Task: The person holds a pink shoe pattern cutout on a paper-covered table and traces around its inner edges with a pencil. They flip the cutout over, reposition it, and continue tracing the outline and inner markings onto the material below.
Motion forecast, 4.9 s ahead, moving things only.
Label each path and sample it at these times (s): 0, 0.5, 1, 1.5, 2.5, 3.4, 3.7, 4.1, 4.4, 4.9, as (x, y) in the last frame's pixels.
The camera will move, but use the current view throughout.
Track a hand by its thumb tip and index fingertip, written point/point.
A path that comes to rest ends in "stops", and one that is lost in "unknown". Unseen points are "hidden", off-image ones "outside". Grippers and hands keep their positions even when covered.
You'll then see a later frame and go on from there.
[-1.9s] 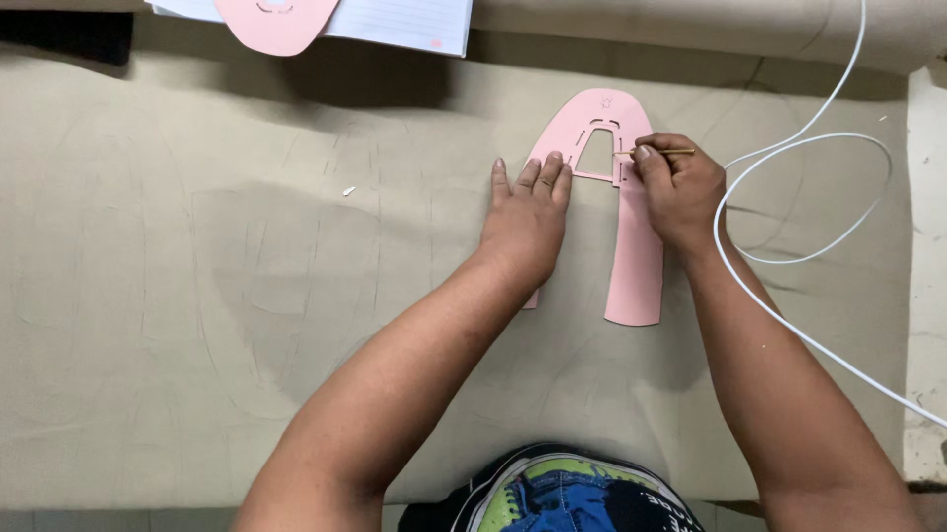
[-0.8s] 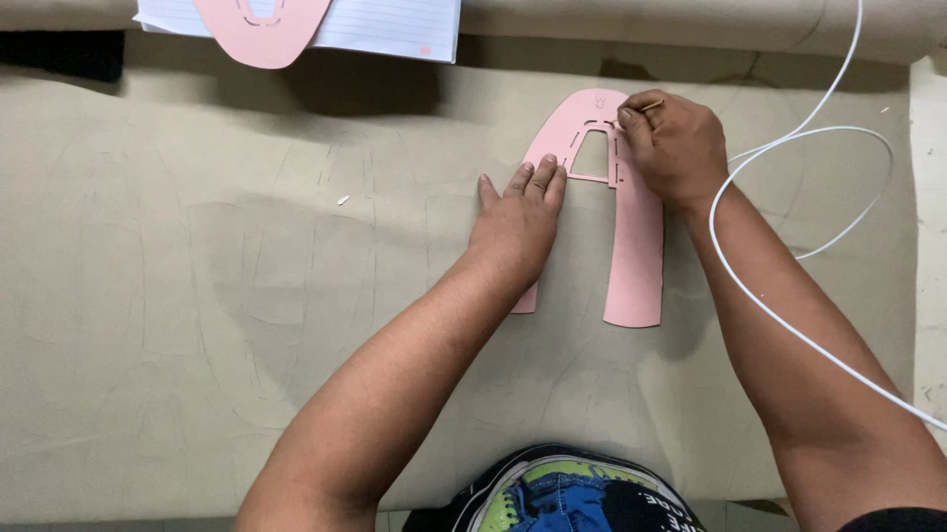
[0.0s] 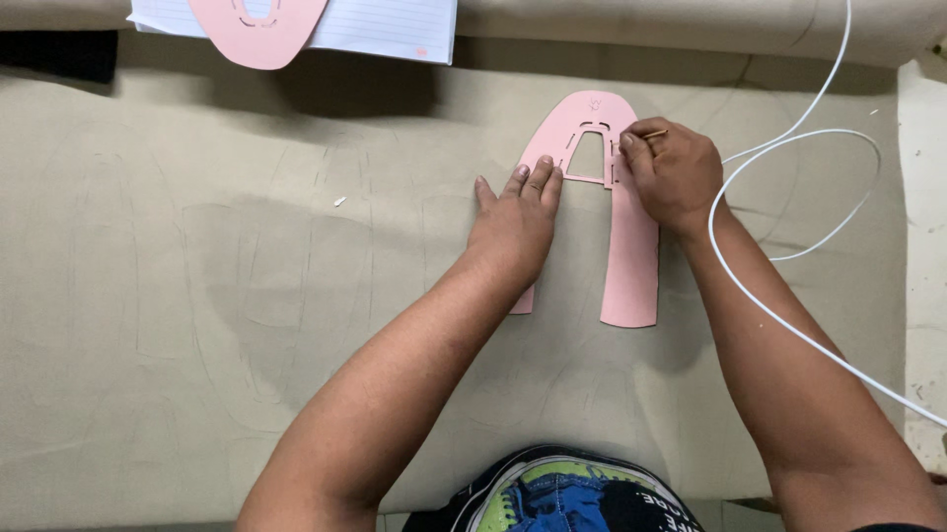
thin gold pencil: (642, 137) (609, 148) (611, 195) (569, 152) (455, 371) (491, 438) (509, 459) (525, 483) (542, 491) (554, 507)
left hand: (526, 229)/(554, 165) (501, 219)/(536, 144) (497, 276)/(534, 186) (456, 260)/(494, 173) (395, 463)/(425, 396) (437, 506)/(466, 453) (458, 517)/(485, 465) (484, 531)/(511, 476) outside/(516, 488) outside/(532, 489)
right hand: (623, 132)/(625, 140) (596, 148)/(598, 151) (602, 193)/(599, 197) (552, 150)/(553, 154) (439, 368)/(443, 362) (477, 440)/(480, 432) (495, 460)/(497, 452) (511, 484)/(513, 474) (530, 490)/(529, 483) (537, 502)/(538, 495)

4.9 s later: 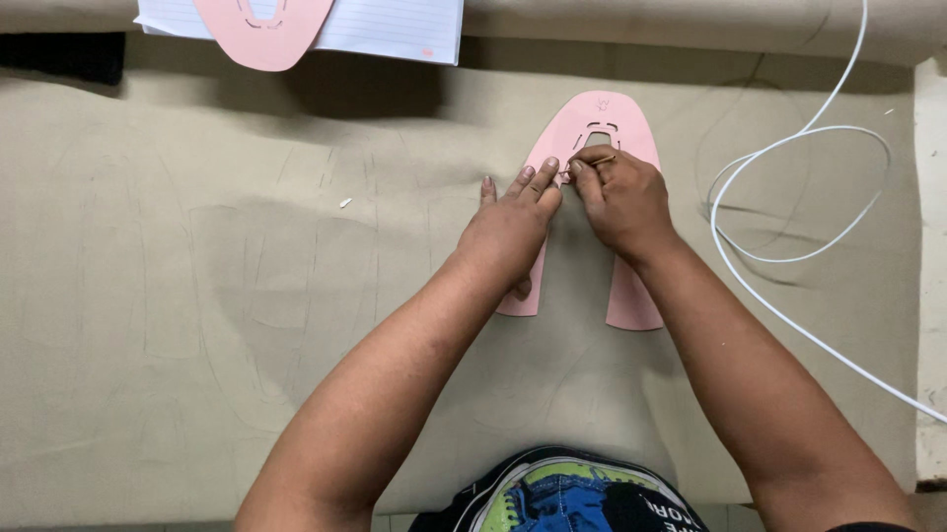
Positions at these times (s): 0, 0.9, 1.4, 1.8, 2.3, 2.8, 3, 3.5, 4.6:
pink U-shaped shoe pattern: (587, 182) (585, 313) (605, 333) (739, 260) (866, 219) (793, 223) (797, 242) (797, 242) (854, 228)
thin gold pencil: (592, 164) (713, 483) (729, 325) hidden hidden hidden hidden hidden outside
white cable: (722, 191) (722, 191) (722, 191) (722, 191) (722, 191) outside outside outside (866, 105)
left hand: (513, 288)/(551, 199) (534, 408)/(491, 373) (564, 341)/(564, 334) (679, 336)/(636, 303) outside/(911, 278) (905, 330)/(871, 285) (886, 343)/(857, 299) (899, 330)/(866, 290) (894, 275)/(805, 255)
right hand: (562, 155)/(563, 152) (712, 497)/(707, 472) (748, 291)/(697, 324) (848, 221)/(824, 229) outside outside outside outside outside

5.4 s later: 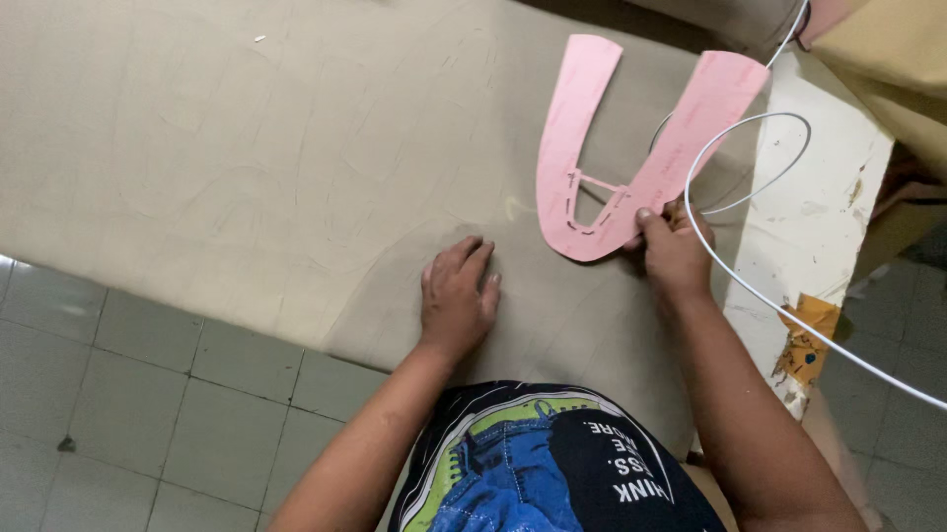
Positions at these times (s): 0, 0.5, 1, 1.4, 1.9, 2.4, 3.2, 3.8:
pink U-shaped shoe pattern: (599, 183) (630, 176) (617, 175) (590, 179) (565, 198) (574, 201) (583, 200) (572, 223)
thin gold pencil: (673, 214) (708, 198) (697, 190) (666, 183) (636, 205) (644, 201) (676, 161) (702, 129)
white cable: (697, 158) (697, 158) (697, 158) (697, 158) (697, 158) (697, 158) (705, 99) (708, 177)
left hand: (497, 281)/(488, 245) (570, 291)/(575, 258) (539, 213)/(534, 166) (505, 243)/(502, 237) (514, 231)/(510, 184) (522, 231)/(519, 188) (538, 236)/(531, 186) (525, 262)/(516, 212)
right hand: (641, 215)/(641, 213) (683, 195)/(689, 193) (670, 188)/(669, 181) (638, 189)/(638, 188) (611, 210)/(620, 209) (617, 216)/(642, 210) (661, 137)/(650, 119) (670, 140)/(687, 140)

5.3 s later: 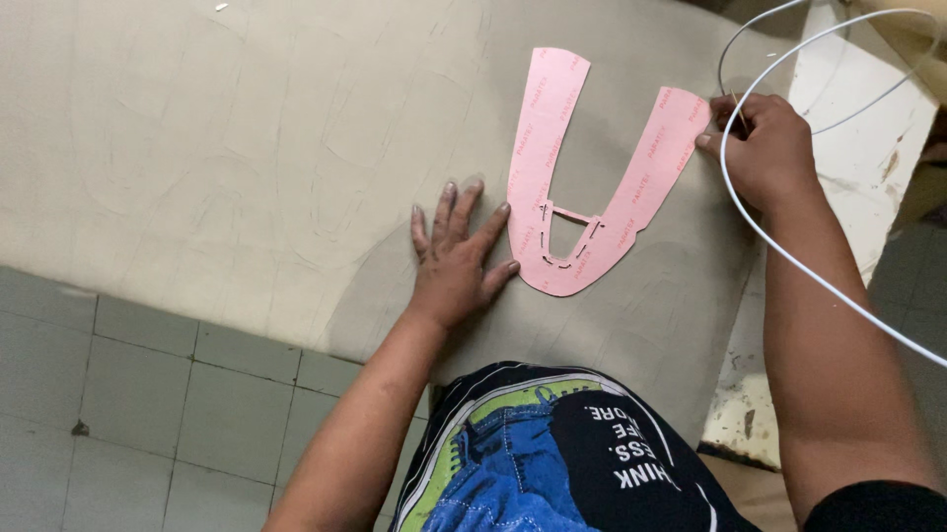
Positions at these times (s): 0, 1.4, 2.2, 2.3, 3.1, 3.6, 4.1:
pink U-shaped shoe pattern: (571, 214) (549, 257) (539, 253) (541, 252) (560, 230) stops
thin gold pencil: (738, 114) (710, 185) (689, 180) (691, 178) (552, 216) (465, 239) (473, 190)
left hand: (515, 270)/(505, 213) (539, 344)/(504, 273) (525, 339)/(494, 272) (526, 339)/(496, 270) (525, 298)/(511, 246) (512, 298)/(508, 273) (506, 269)/(495, 205)
right hand: (701, 141)/(717, 109) (682, 204)/(703, 166) (660, 199)/(677, 165) (662, 198)/(680, 164) (717, 157)/(714, 152) (468, 233)/(471, 228) (475, 172)/(485, 169)

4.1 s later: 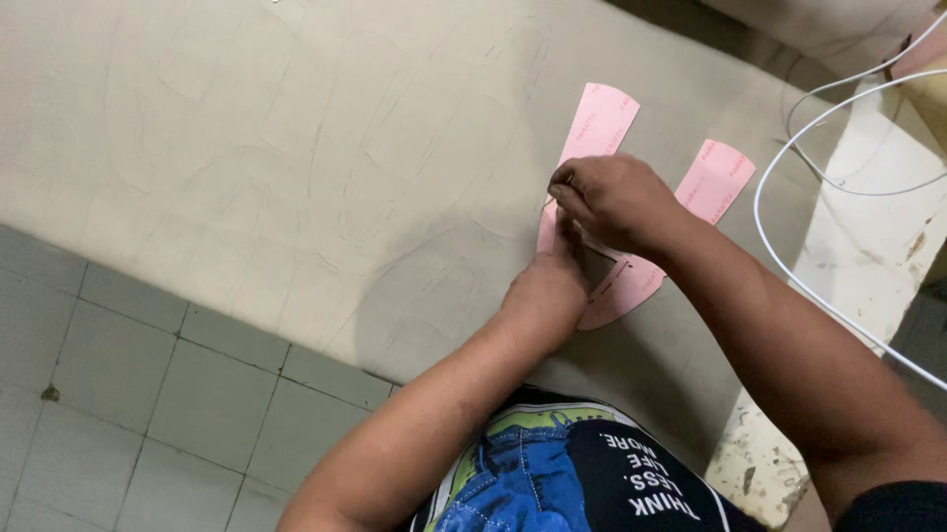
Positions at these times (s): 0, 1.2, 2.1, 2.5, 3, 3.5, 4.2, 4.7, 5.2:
thin gold pencil: (552, 198) (670, 96) (647, 194) (631, 225) (639, 228) (614, 245) (589, 295) (615, 313) (593, 331)
left hand: (568, 282)/(564, 216) (603, 236)/(607, 182) (598, 274)/(614, 189) (592, 276)/(615, 175) (570, 274)/(594, 173) (564, 277)/(584, 176) (559, 303)/(580, 202) (561, 316)/(583, 219) (568, 330)/(585, 234)
right hand: (559, 180)/(567, 178) (664, 75)/(668, 77) (657, 183)/(657, 181) (641, 227)/(642, 220) (630, 234)/(625, 225) (615, 248)/(611, 237) (597, 301)/(596, 289) (624, 319)/(625, 311) (600, 341)/(601, 333)

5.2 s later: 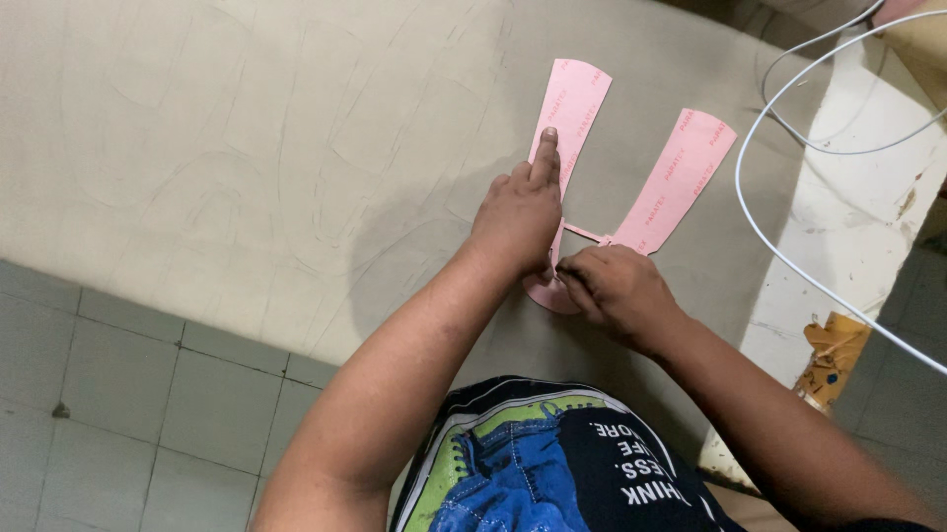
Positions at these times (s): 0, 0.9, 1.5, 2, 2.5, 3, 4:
thin gold pencil: (559, 270) (654, 229) (672, 234) (679, 209) (756, 112) (774, 94) (782, 104)
left hand: (533, 275)/(544, 161) (561, 262)/(560, 158) (571, 276)/(567, 164) (569, 235)/(576, 155) (608, 207)/(618, 148) (619, 225)/(698, 175) (624, 237)/(699, 190)
right hand: (568, 281)/(568, 273) (640, 232)/(638, 231) (655, 236)/(656, 226) (676, 212)/(672, 205) (742, 118)/(740, 117) (761, 94)/(753, 95) (770, 100)/(761, 111)

